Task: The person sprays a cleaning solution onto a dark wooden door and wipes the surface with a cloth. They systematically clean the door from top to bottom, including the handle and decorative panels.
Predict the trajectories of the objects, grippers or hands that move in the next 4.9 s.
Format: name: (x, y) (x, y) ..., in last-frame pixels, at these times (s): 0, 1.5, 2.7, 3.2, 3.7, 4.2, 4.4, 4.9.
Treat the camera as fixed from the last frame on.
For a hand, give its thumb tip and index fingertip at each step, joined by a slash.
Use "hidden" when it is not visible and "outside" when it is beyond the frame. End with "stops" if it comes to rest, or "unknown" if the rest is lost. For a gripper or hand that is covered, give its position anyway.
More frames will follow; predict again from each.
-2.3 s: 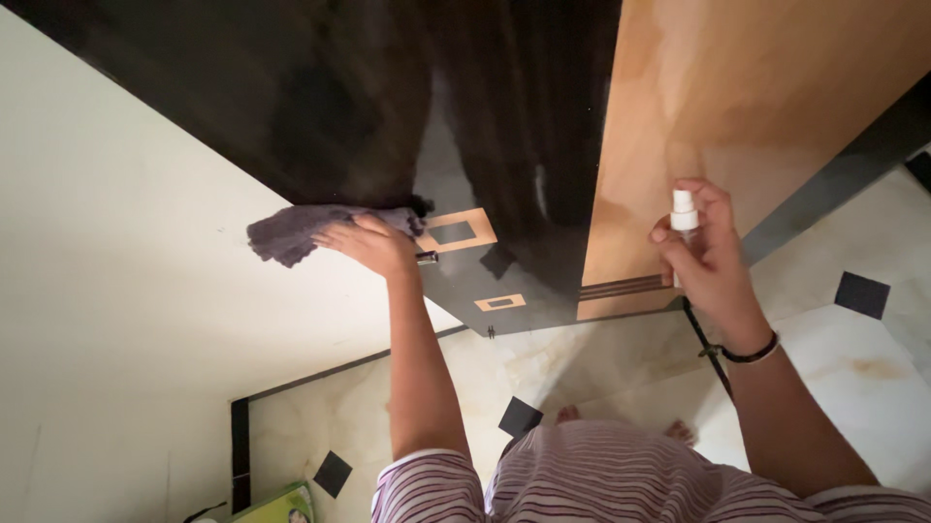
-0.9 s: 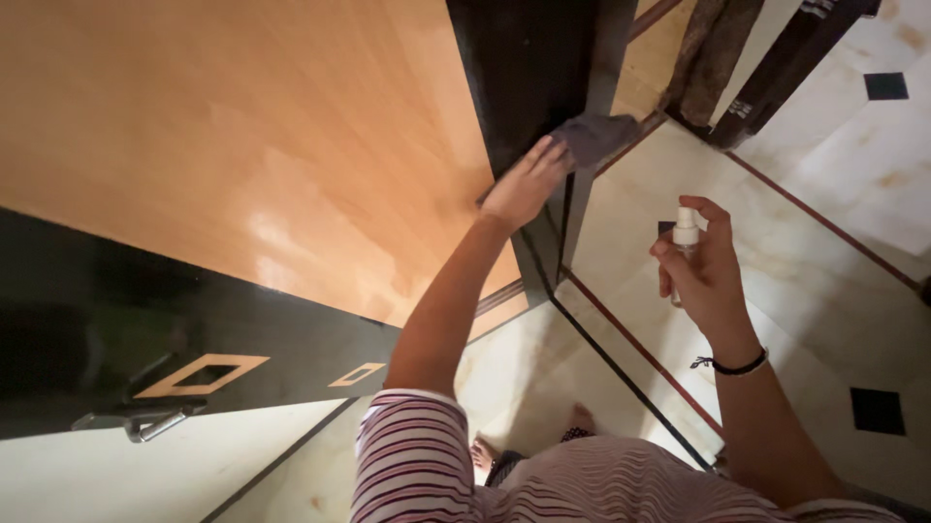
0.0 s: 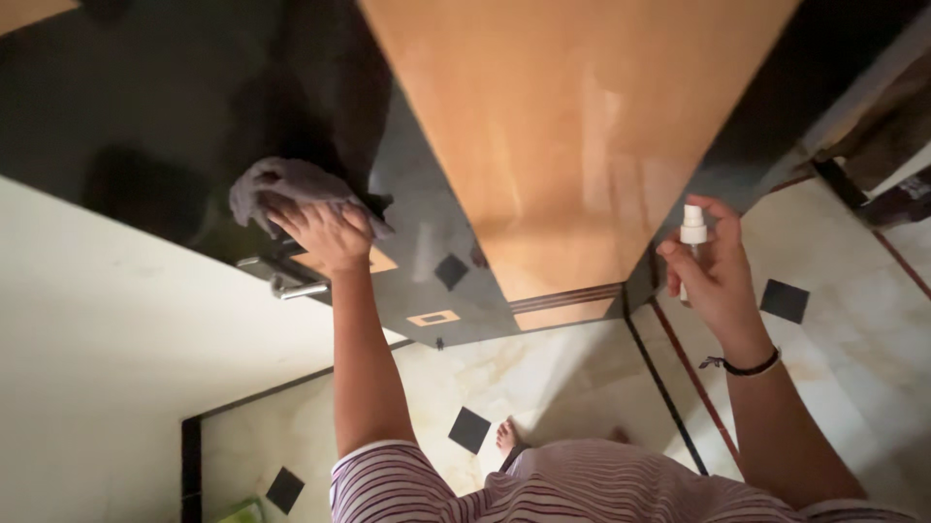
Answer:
purple-grey cleaning cloth: (298, 189) (268, 387) (332, 334) (363, 302) (270, 215) (560, 179) (554, 180) (259, 210)
small clear spray bottle: (692, 244) (261, 281) (479, 196) (504, 192) (575, 196) (641, 194) (618, 159) (599, 141)
left hand: (344, 200)/(300, 176) (289, 387)/(275, 375) (351, 340)/(327, 328) (376, 307)/(350, 298) (313, 200)/(274, 222) (579, 189)/(562, 159) (559, 199)/(552, 165) (322, 215)/(264, 215)
right hand: (669, 244)/(691, 202) (272, 289)/(240, 264) (476, 203)/(461, 173) (507, 197)/(489, 174) (565, 200)/(566, 175) (648, 184)/(647, 143) (666, 151)/(628, 112) (591, 125)/(604, 99)

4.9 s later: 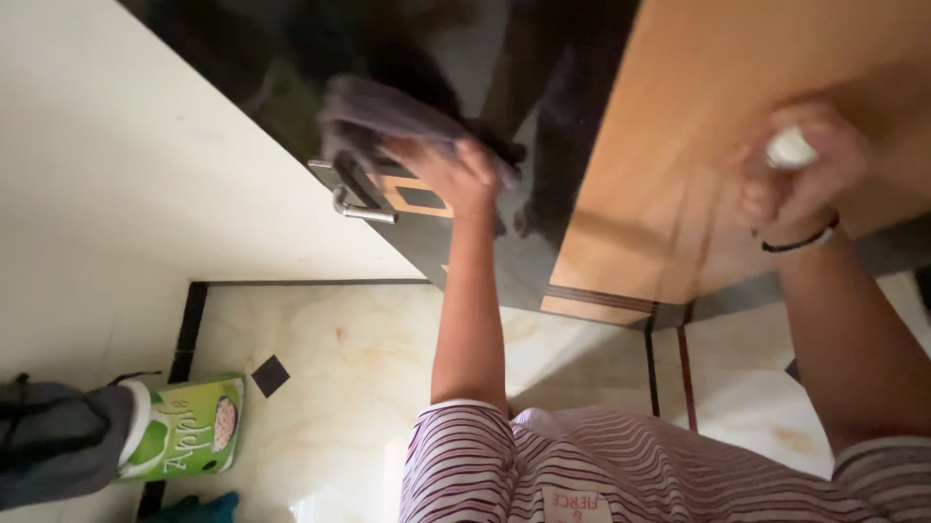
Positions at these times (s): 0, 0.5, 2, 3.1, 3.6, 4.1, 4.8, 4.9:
purple-grey cleaning cloth: (400, 119) (295, 177) (355, 168) (409, 200) (502, 81) (453, 199) (407, 192) (413, 188)
small clear spray bottle: (783, 153) (822, 175) (815, 153) (834, 127) (830, 123) (847, 130) (857, 109) (863, 111)
left hand: (461, 144)/(400, 125) (314, 165)/(288, 179) (404, 170)/(370, 166) (464, 195)/(427, 204) (611, 132)/(560, 89) (509, 202)/(494, 194) (453, 192)/(418, 192) (477, 186)/(438, 186)
right hand: (790, 133)/(803, 110) (777, 210)/(836, 139) (772, 172)/(786, 134) (792, 138)/(803, 105) (807, 138)/(813, 98) (808, 151)/(819, 110) (808, 138)/(833, 90) (827, 137)/(833, 94)

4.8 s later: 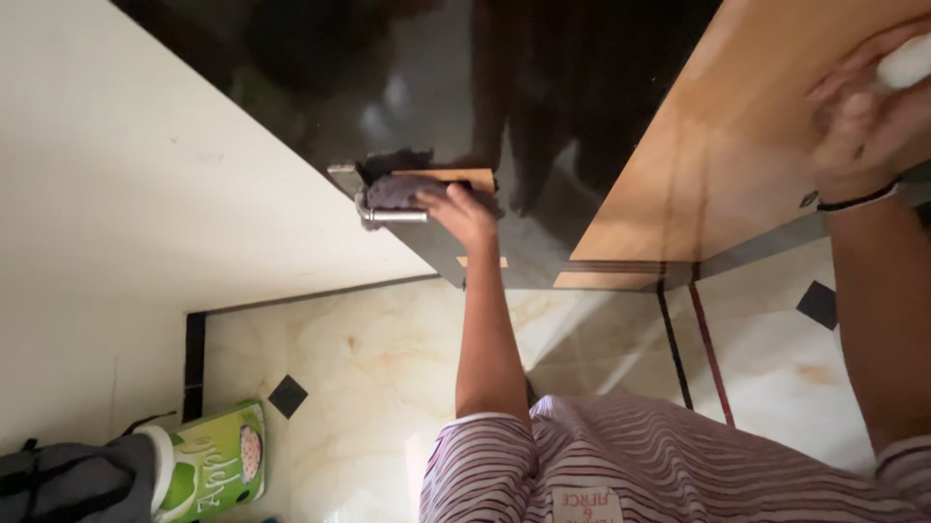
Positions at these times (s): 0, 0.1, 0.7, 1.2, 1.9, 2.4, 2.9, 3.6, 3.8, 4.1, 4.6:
purple-grey cleaning cloth: (410, 192) (416, 187) (636, 159) (567, 135) (625, 107) (670, 122) (781, 215) outside outside (768, 231) (739, 241)
small clear spray bottle: (895, 70) (899, 72) (913, 56) (628, 191) (585, 161) (598, 159) (714, 200) (808, 227) (809, 238) stops
left hand: (458, 188)/(421, 190) (483, 180)/(441, 183) (628, 190)/(625, 176) (578, 177)/(586, 148) (606, 176)/(595, 148) (622, 163)/(614, 138) (731, 215)/(737, 179) (820, 241)/(836, 204) (825, 244)/(826, 204) (825, 247)/(815, 207) (819, 248)/(821, 213)
right hand: (841, 106)/(865, 51) (861, 102)/(864, 55) (883, 101)/(913, 49) (629, 208)/(631, 170) (627, 149)/(625, 129) (612, 159)/(645, 141) (780, 216)/(804, 215) outside (922, 168)/outside (770, 232)/(770, 225) (762, 238)/(714, 224)

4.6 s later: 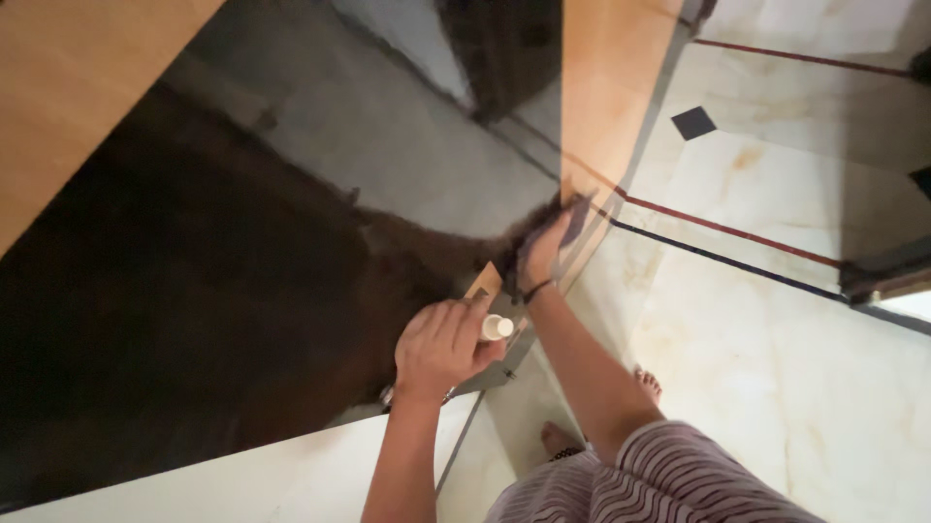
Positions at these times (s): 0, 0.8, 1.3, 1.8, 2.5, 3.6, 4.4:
purple-grey cleaning cloth: (560, 230) (537, 185) (604, 245) (612, 263) (545, 226) (489, 288) (526, 180)
small clear spray bottle: (496, 328) (431, 341) (495, 315) (490, 278) (416, 383) (354, 447) (363, 424)
left hand: (503, 324)/(482, 294) (447, 349)/(449, 327) (476, 288)/(500, 313) (488, 265)/(503, 281) (411, 388)/(433, 373) (350, 453)/(356, 435) (352, 429)/(370, 416)
right hand: (567, 217)/(536, 231) (550, 161)/(561, 140) (616, 216)/(611, 208) (628, 234)/(621, 225) (564, 199)/(557, 173) (506, 265)/(481, 257) (508, 207)/(540, 154)

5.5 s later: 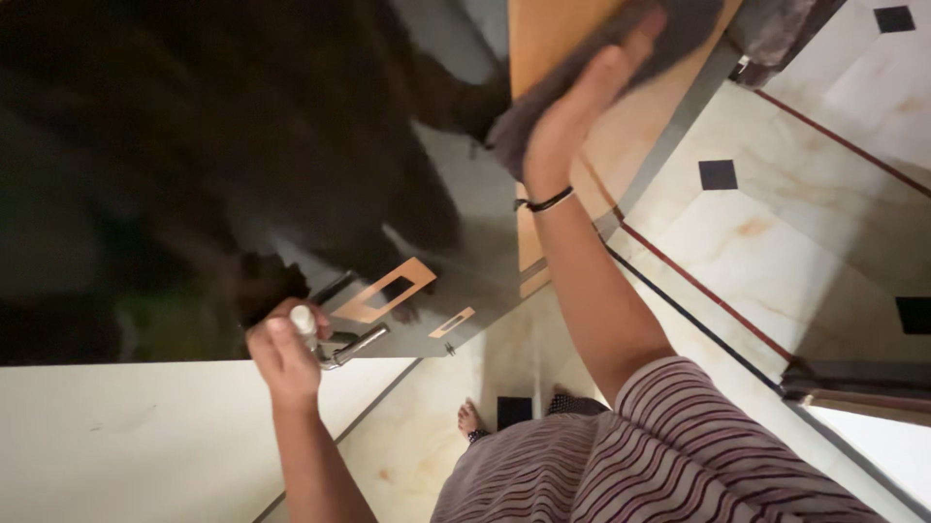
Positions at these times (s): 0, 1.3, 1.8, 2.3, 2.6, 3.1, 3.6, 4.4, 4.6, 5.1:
purple-grey cleaning cloth: (604, 65) (650, 54) (773, 54) (603, 233) (573, 225) (544, 174) (467, 293) (563, 344) (584, 327) (606, 318)
small clear spray bottle: (307, 325) (258, 356) (248, 387) (258, 414) (275, 357) (271, 330) (350, 360) (525, 349) (533, 333) (553, 320)
left hand: (274, 318)/(321, 323) (198, 359)/(275, 355) (189, 375)/(254, 364) (203, 362)/(271, 358) (222, 351)/(294, 352) (226, 314)/(289, 323) (367, 364)/(377, 348) (552, 372)/(541, 324) (567, 354)/(556, 310) (592, 337)/(582, 291)
right hand: (609, 68)/(647, 31) (748, 1)/outside (787, 56)/(792, 24) (652, 211)/(619, 190) (618, 198)/(582, 178) (531, 165)/(559, 148) (486, 267)/(468, 254) (639, 420)/(621, 368) outside unknown

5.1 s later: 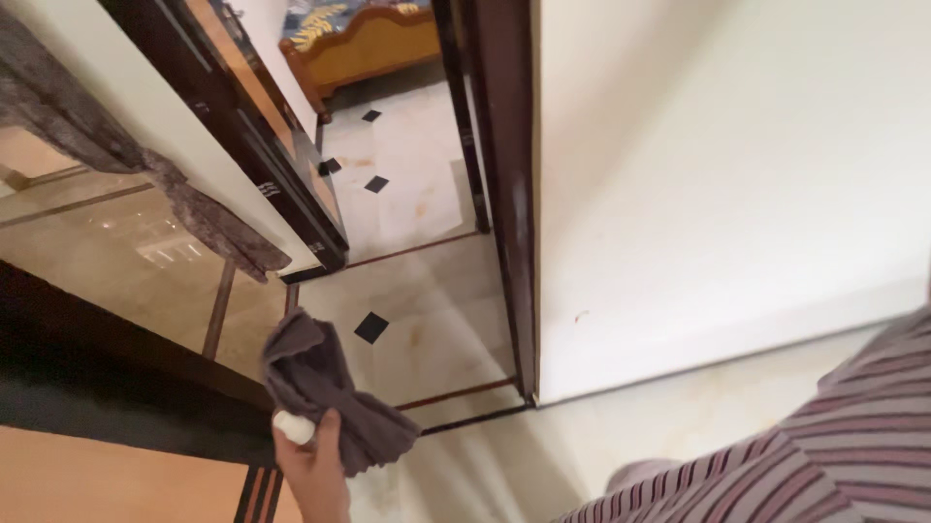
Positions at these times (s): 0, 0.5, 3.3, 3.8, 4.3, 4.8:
purple-grey cleaning cloth: (332, 395) (335, 432) hidden outside outside (121, 506)
small clear spray bottle: (297, 430) (314, 479) outside outside outside (68, 522)
left hand: (332, 415)/(302, 394) (340, 453)/(302, 444) outside outside outside outside/(55, 506)
right hand: (766, 35)/(788, 2) (583, 161)/(592, 122) unknown

